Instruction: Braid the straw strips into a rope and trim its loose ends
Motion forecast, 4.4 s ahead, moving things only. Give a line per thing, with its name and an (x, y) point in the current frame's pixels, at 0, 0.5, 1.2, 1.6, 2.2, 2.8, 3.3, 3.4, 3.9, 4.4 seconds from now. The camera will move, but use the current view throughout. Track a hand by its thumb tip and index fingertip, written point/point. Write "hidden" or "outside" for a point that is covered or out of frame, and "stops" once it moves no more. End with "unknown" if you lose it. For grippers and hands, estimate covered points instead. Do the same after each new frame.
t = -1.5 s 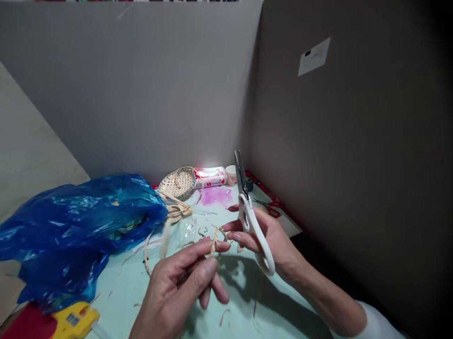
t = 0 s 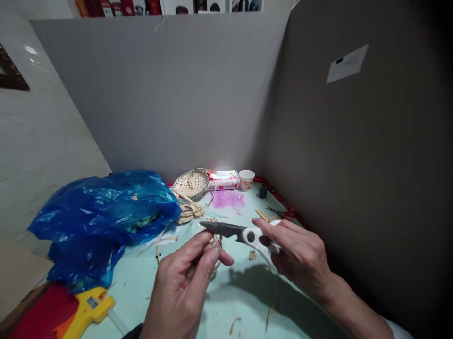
white-handled scissors: (251, 236) (251, 217) (263, 212) (256, 232) (258, 236) (256, 236) (256, 235) (254, 232) (253, 215) (233, 217)
braided straw rope: (215, 245) (226, 245) (219, 239) (203, 237) (205, 239) (205, 240) (204, 238) (205, 236) (216, 238) (206, 228)
left hand: (223, 244)/(230, 262) (226, 247)/(236, 242) (223, 239)/(233, 238) (215, 241)/(218, 240) (205, 244)/(214, 241) (208, 243)/(215, 245) (211, 242)/(215, 235) (212, 240)/(214, 233) (220, 238)/(228, 240) (199, 223)/(208, 232)
right hand: (274, 243)/(253, 223) (243, 249)/(238, 222) (252, 236)/(251, 218) (273, 242)/(257, 218) (280, 234)/(260, 215) (278, 233)/(258, 217) (278, 237)/(261, 219) (275, 236)/(261, 221) (243, 245)/(242, 218) (224, 258)/(220, 224)

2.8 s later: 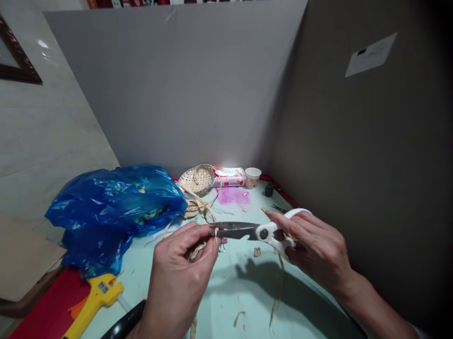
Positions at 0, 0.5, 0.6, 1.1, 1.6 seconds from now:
white-handled scissors: (263, 233) (264, 232) (261, 229) (261, 212) (241, 212)
braided straw rope: (214, 234) (212, 232) (214, 230) (223, 233) (215, 222)
left hand: (217, 237)/(223, 239) (219, 236)/(224, 229) (220, 234)/(223, 227) (230, 233)/(236, 235) (209, 216)/(217, 226)
right hand: (286, 230)/(267, 213) (286, 235)/(270, 216) (283, 233)/(269, 217) (251, 241)/(249, 215) (233, 252)/(228, 219)

